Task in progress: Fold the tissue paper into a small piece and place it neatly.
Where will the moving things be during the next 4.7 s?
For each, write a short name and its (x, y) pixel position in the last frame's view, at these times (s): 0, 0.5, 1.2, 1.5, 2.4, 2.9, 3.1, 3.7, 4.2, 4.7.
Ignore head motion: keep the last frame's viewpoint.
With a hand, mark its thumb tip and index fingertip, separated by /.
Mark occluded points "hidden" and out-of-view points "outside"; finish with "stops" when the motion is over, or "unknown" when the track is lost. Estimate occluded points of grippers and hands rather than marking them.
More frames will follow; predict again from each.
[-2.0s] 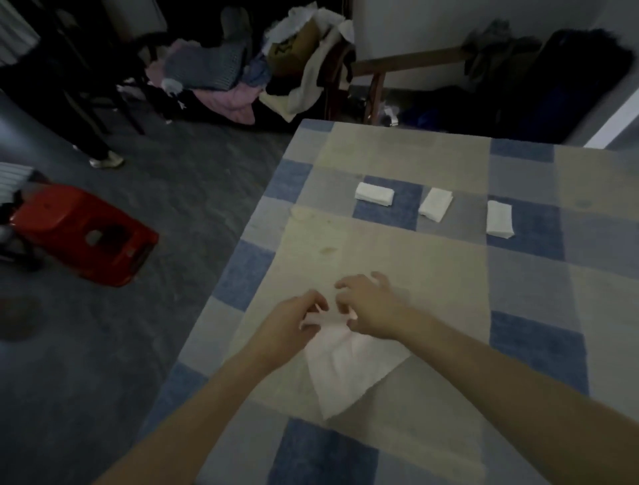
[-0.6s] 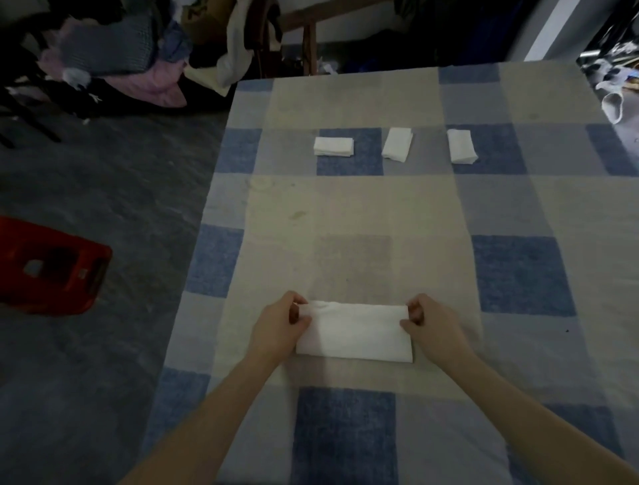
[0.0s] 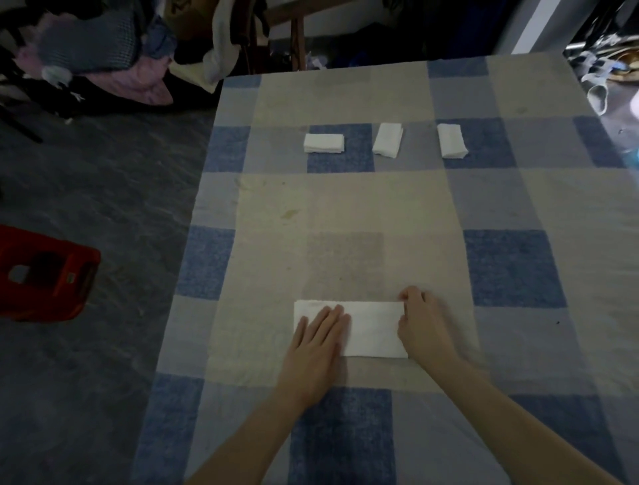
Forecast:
white tissue sheet: (354, 329) (353, 328) (356, 326) (367, 296) (376, 344) (378, 335) (378, 332) (379, 337) (378, 336) (374, 331)
left hand: (337, 342)/(344, 314) (339, 343)/(337, 304) (351, 350)/(338, 301) (369, 291)/(374, 241) (354, 370)/(353, 361) (352, 342)/(353, 322) (368, 364)/(380, 351) (367, 348)/(374, 334) (371, 354)/(371, 332) (383, 348)/(358, 292)
right hand: (406, 318)/(402, 301) (374, 330)/(382, 298) (374, 340)/(391, 313) (390, 287)/(390, 273) (397, 373)/(400, 344) (397, 333)/(414, 306) (397, 332)/(411, 308) (406, 381)/(408, 375) (381, 340)/(390, 293) (388, 329)/(393, 325)

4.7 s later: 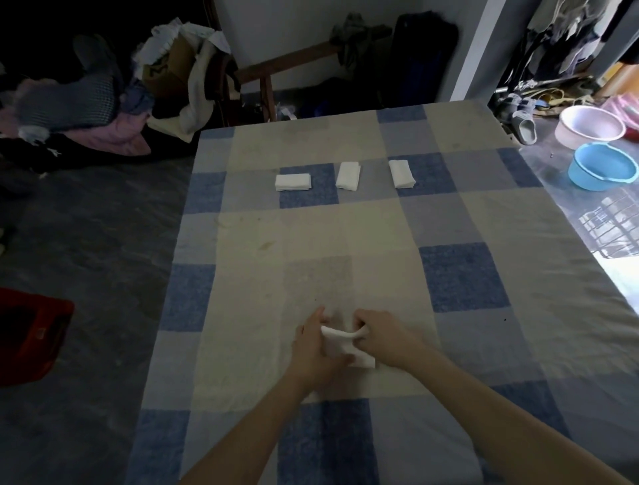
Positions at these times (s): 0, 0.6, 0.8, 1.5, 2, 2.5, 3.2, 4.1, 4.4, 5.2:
white tissue sheet: (346, 343) (350, 394) (351, 385) (351, 378) (350, 376) (349, 376) (351, 376) (336, 379) (263, 348) (101, 327)
left hand: (355, 357)/(330, 310) (326, 415)/(334, 396) (338, 405)/(332, 396) (339, 368)/(326, 365) (333, 366)/(325, 362) (335, 427)/(336, 387) (332, 416)/(341, 373) (317, 405)/(317, 377) (211, 382)/(209, 369) (3, 335)/(12, 332)
right hand: (360, 340)/(363, 335) (374, 419)/(360, 401) (366, 400)/(362, 376) (362, 376)/(364, 363) (362, 373)/(369, 366) (366, 370)/(369, 360) (355, 382)/(367, 357) (352, 372)/(354, 362) (259, 353)/(269, 364) (99, 310)/(108, 319)

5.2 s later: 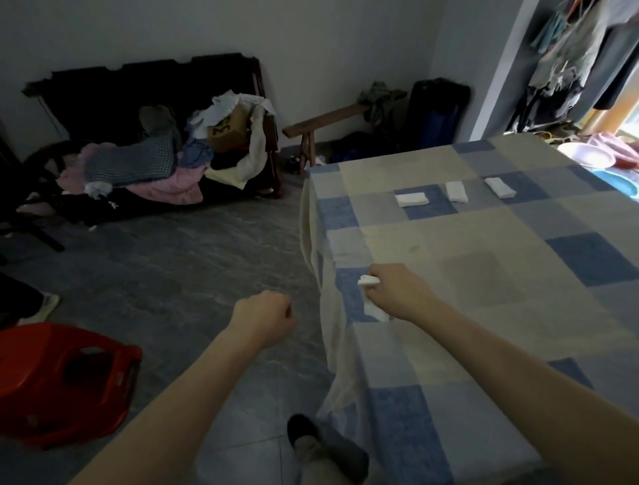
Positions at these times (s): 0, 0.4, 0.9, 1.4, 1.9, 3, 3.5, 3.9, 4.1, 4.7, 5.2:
white tissue sheet: (372, 298) (345, 243) (304, 175) (283, 126) (308, 108) (405, 126) (395, 174) (389, 204) (400, 211) (405, 230) (403, 233)
left hand: (292, 310)/(287, 311) (277, 224)/(270, 228) (260, 157)/(255, 162) (240, 98)/(237, 104) (266, 89)/(265, 94) (393, 92)/(394, 96) (422, 109)/(421, 111) (452, 112)/(451, 111) (473, 124)/(470, 121) (493, 149)/(493, 145) (496, 155)/(495, 152)
right hand: (370, 283)/(378, 291) (336, 225)/(340, 225) (290, 152)/(294, 151) (270, 107)/(273, 103) (295, 86)/(300, 85) (397, 99)/(396, 98) (392, 144)/(385, 141) (396, 168)/(394, 175) (408, 176)/(407, 178) (415, 197)/(413, 198) (417, 201)/(419, 205)

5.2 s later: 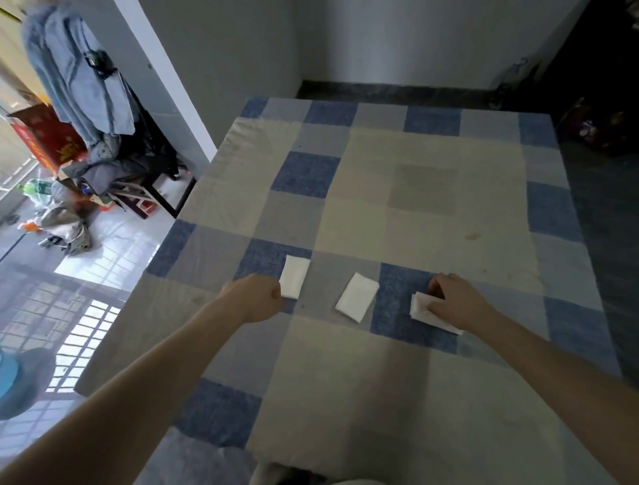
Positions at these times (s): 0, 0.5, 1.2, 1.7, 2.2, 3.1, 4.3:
small folded white tissue: (356, 297) (356, 297) (320, 285) (290, 273) (286, 270) (292, 273) (331, 276)
small folded white tissue: (294, 276) (294, 276) (294, 276) (294, 276) (286, 288) (298, 281) hidden
left hand: (278, 295)/(266, 307) (274, 298)/(265, 310) (227, 311)/(222, 313) (194, 335)/(190, 335) (206, 325)/(204, 326) (216, 334)/(216, 339) (368, 309)/(372, 299)
right hand: (430, 304)/(432, 295) (397, 286)/(404, 278) (321, 283)/(324, 264) (295, 270)/(304, 257) (290, 267)/(301, 252) (305, 272)/(302, 267) (437, 319)/(440, 309)

